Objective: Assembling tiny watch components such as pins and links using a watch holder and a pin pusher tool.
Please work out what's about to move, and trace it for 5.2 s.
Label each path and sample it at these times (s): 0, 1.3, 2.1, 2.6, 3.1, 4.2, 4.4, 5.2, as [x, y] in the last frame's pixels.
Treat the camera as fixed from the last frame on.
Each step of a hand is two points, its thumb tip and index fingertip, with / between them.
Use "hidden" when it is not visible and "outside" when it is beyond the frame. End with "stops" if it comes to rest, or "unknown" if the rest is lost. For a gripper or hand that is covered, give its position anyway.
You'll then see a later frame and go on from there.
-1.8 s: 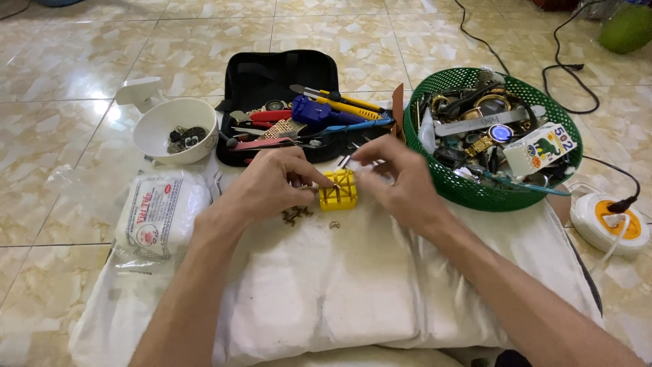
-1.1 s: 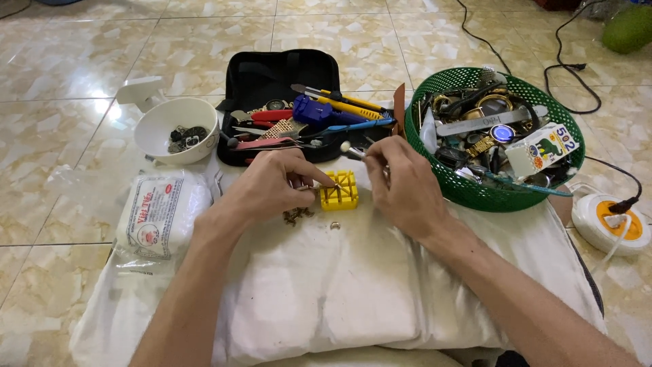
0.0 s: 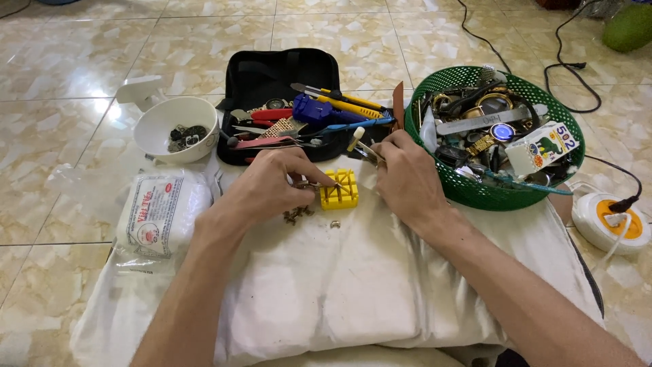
small watchmaker's hammer with white head: [374, 153] [375, 153] [361, 158] [361, 163] [361, 168] [360, 168] [360, 170] [366, 145]
left hand: [309, 197]/[332, 185] [308, 197]/[331, 187] [312, 199]/[331, 187] [313, 198]/[332, 189] [313, 201]/[332, 190] [342, 179]/[344, 169] stops
right hand: [379, 158]/[370, 146] [382, 161]/[372, 150] [347, 164]/[340, 147] [348, 168]/[338, 149] [348, 171]/[338, 154] [345, 165]/[337, 151] [342, 165]/[335, 144] [372, 143]/[358, 132]

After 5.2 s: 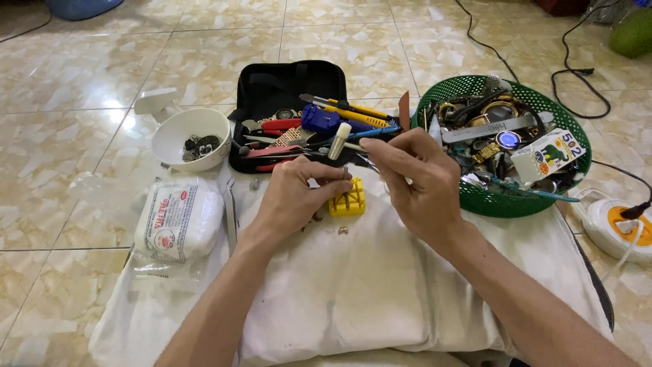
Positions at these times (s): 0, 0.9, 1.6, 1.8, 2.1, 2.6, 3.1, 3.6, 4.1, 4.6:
small watchmaker's hammer with white head: [369, 151] [382, 154] [391, 147] [389, 148] [388, 151] [385, 153] [395, 137] [386, 146] [385, 149] [396, 136]
right hand: [375, 149]/[361, 139] [402, 151]/[390, 144] [413, 145]/[401, 139] [412, 146]/[400, 141] [412, 147]/[400, 145] [407, 149]/[398, 147] [417, 141]/[407, 137] [409, 149]/[397, 148] [406, 148]/[395, 151] [419, 138]/[408, 135]

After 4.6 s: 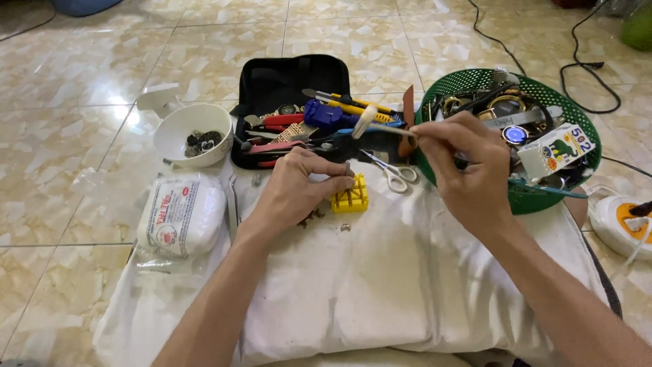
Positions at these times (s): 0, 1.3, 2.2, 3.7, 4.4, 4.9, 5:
small watchmaker's hammer with white head: [399, 131] [388, 140] hidden [378, 183] [371, 181] stops
thin metal pin punch: [347, 169] [343, 171] [344, 163] [324, 160] [324, 165] stops
left hand: [347, 183]/[351, 167] [345, 187]/[350, 180] [347, 173]/[345, 170] [321, 178]/[322, 171] [318, 181]/[319, 173] stops
right hand: [423, 133]/[412, 130] [410, 142]/[397, 140] [349, 181]/[341, 174] [355, 182]/[354, 180] [357, 165]/[351, 164] [377, 207]/[351, 162] [354, 223]/[345, 167]

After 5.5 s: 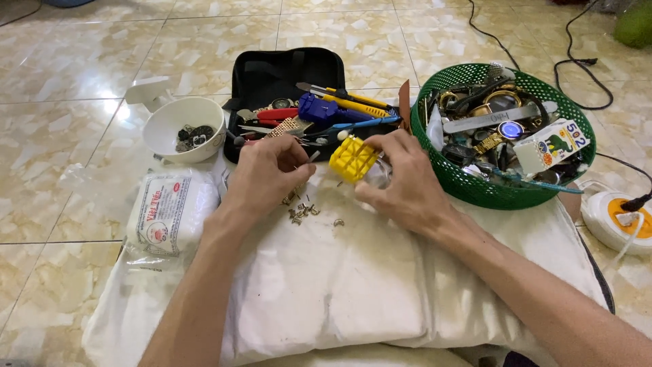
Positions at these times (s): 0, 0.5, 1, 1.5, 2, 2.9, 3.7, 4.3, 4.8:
yellow watch band holder block: [352, 160] [360, 153] [356, 147] [302, 115] [262, 126] stops
gold metal watch band: [292, 195] hidden hidden hidden hidden hidden hidden [305, 187] [304, 182]
left hand: [306, 173]/[309, 166] [316, 177]/[319, 170] [320, 175]/[320, 168] [321, 176]/[317, 170] [320, 176]/[317, 170] [322, 176]/[321, 168] [297, 160]/[311, 161] [314, 203]/[316, 191] [312, 183]/[315, 174]
right hand: [355, 187]/[365, 146] [357, 178]/[376, 142] [355, 172]/[372, 132] [309, 138]/[314, 99] [323, 126]/[314, 114] [335, 192]/[335, 185] [320, 207]/[318, 202] [340, 191]/[337, 188] [340, 189]/[320, 183]

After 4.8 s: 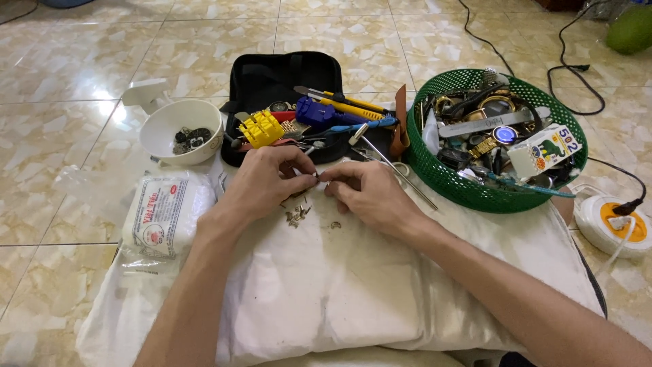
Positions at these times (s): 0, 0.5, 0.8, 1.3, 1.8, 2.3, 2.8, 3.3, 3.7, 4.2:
gold metal watch band: [304, 183] [300, 203] [303, 214] [290, 184] [279, 184] [308, 167] [306, 164] [309, 171] [309, 178] [307, 178]
small pile of loose watch links and pins: [297, 214] [297, 214] [297, 214] [297, 214] [305, 224] [309, 230] [312, 233] [308, 230] [310, 231] [318, 227]
left hand: [311, 184]/[314, 175] [313, 184]/[318, 179] [316, 179]/[314, 173] [303, 159]/[307, 151] [292, 157]/[297, 151] [304, 173]/[314, 165] [303, 167]/[309, 161] [306, 175]/[315, 170] [313, 183]/[319, 179] [311, 182]/[318, 176]
right hand: [339, 190]/[319, 184] [333, 191]/[320, 180] [331, 187]/[321, 174] [331, 193]/[321, 186] [294, 219]/[287, 212] [321, 232]/[319, 233] [316, 227]/[318, 224] [317, 232]/[316, 231] [323, 238]/[325, 238] [349, 200]/[348, 197]

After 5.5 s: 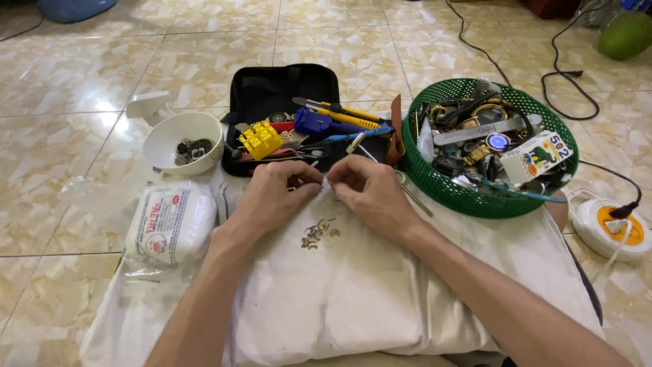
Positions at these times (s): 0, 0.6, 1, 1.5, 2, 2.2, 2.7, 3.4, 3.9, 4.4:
right hand: [339, 191]/[327, 182] [338, 190]/[325, 183] [336, 188]/[323, 178] [334, 185]/[327, 169] [336, 184]/[328, 169] [335, 185]/[328, 170] [335, 184]/[327, 172] [335, 187]/[326, 172] [338, 187]/[327, 179] [335, 189]/[340, 175]

